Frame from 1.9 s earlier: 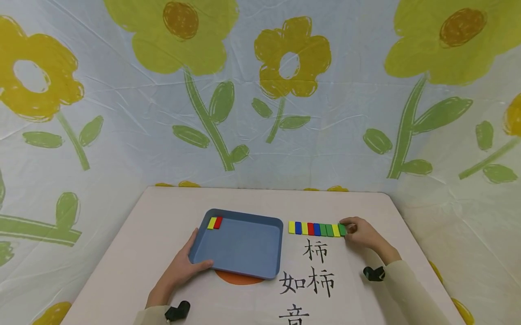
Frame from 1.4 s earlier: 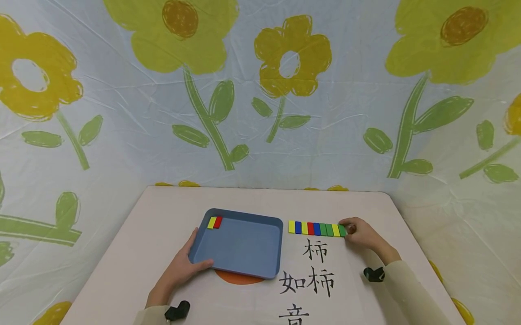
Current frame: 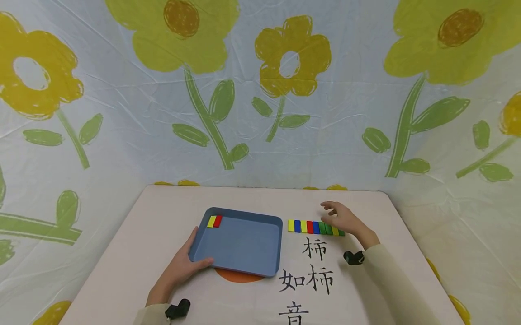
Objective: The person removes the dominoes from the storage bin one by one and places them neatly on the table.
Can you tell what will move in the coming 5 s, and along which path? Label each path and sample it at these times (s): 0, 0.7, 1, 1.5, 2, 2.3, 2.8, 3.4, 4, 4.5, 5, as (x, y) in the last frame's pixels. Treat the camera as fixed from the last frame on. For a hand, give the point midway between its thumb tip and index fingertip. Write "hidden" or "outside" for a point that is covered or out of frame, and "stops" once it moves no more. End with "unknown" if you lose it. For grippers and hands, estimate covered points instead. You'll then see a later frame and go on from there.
red domino: (217, 221) (217, 221) (217, 221) (217, 221) (217, 221) (217, 223) (222, 232) (223, 233) (222, 234) (229, 230) (249, 219)
right hand: (323, 212) (285, 206) (269, 205) (239, 213) (218, 227) (215, 230) (220, 237) (223, 230) (221, 234) (228, 233) (249, 220)

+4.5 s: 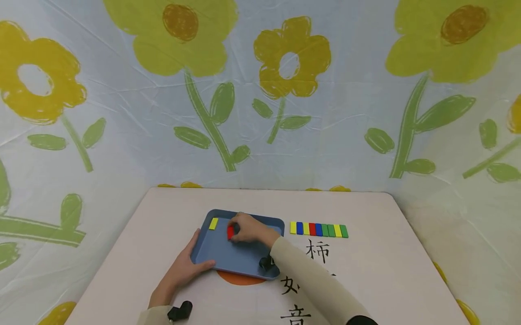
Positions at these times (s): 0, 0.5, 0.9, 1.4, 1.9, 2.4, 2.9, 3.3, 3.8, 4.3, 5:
red domino: (230, 232) (250, 221) (269, 216) (295, 215) (320, 219) (344, 227) (352, 232) stops
right hand: (230, 235) (251, 221) (269, 219) (295, 217) (321, 221) (345, 229) (353, 235) (352, 235) (352, 235) (351, 234) (348, 226)

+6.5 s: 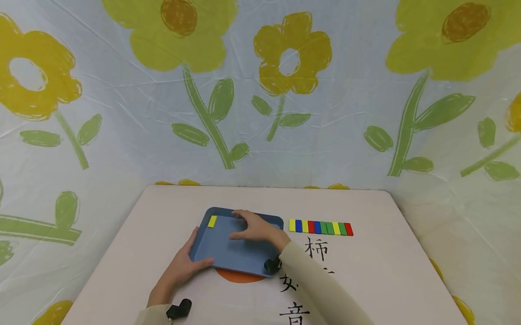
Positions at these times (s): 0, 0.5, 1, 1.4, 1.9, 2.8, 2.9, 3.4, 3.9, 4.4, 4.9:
yellow domino: (212, 221) (212, 221) (211, 222) (220, 233) (224, 233) (224, 234) (224, 234) (231, 230) (252, 221) (269, 217) (281, 219)
right hand: (230, 225) (217, 231) (211, 232) (221, 237) (226, 236) (222, 237) (222, 236) (229, 231) (250, 224) (268, 220) (280, 221)

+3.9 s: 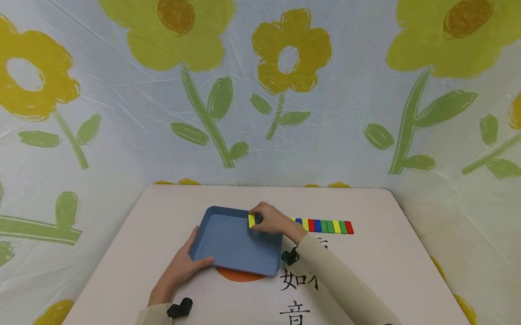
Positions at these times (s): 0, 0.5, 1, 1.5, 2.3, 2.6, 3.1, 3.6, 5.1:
yellow domino: (252, 220) (269, 216) (281, 218) (296, 217) (309, 218) (313, 219) (320, 220) (331, 224) (356, 228)
right hand: (250, 223) (268, 219) (280, 220) (295, 219) (309, 220) (313, 221) (320, 223) (331, 225) (357, 231)

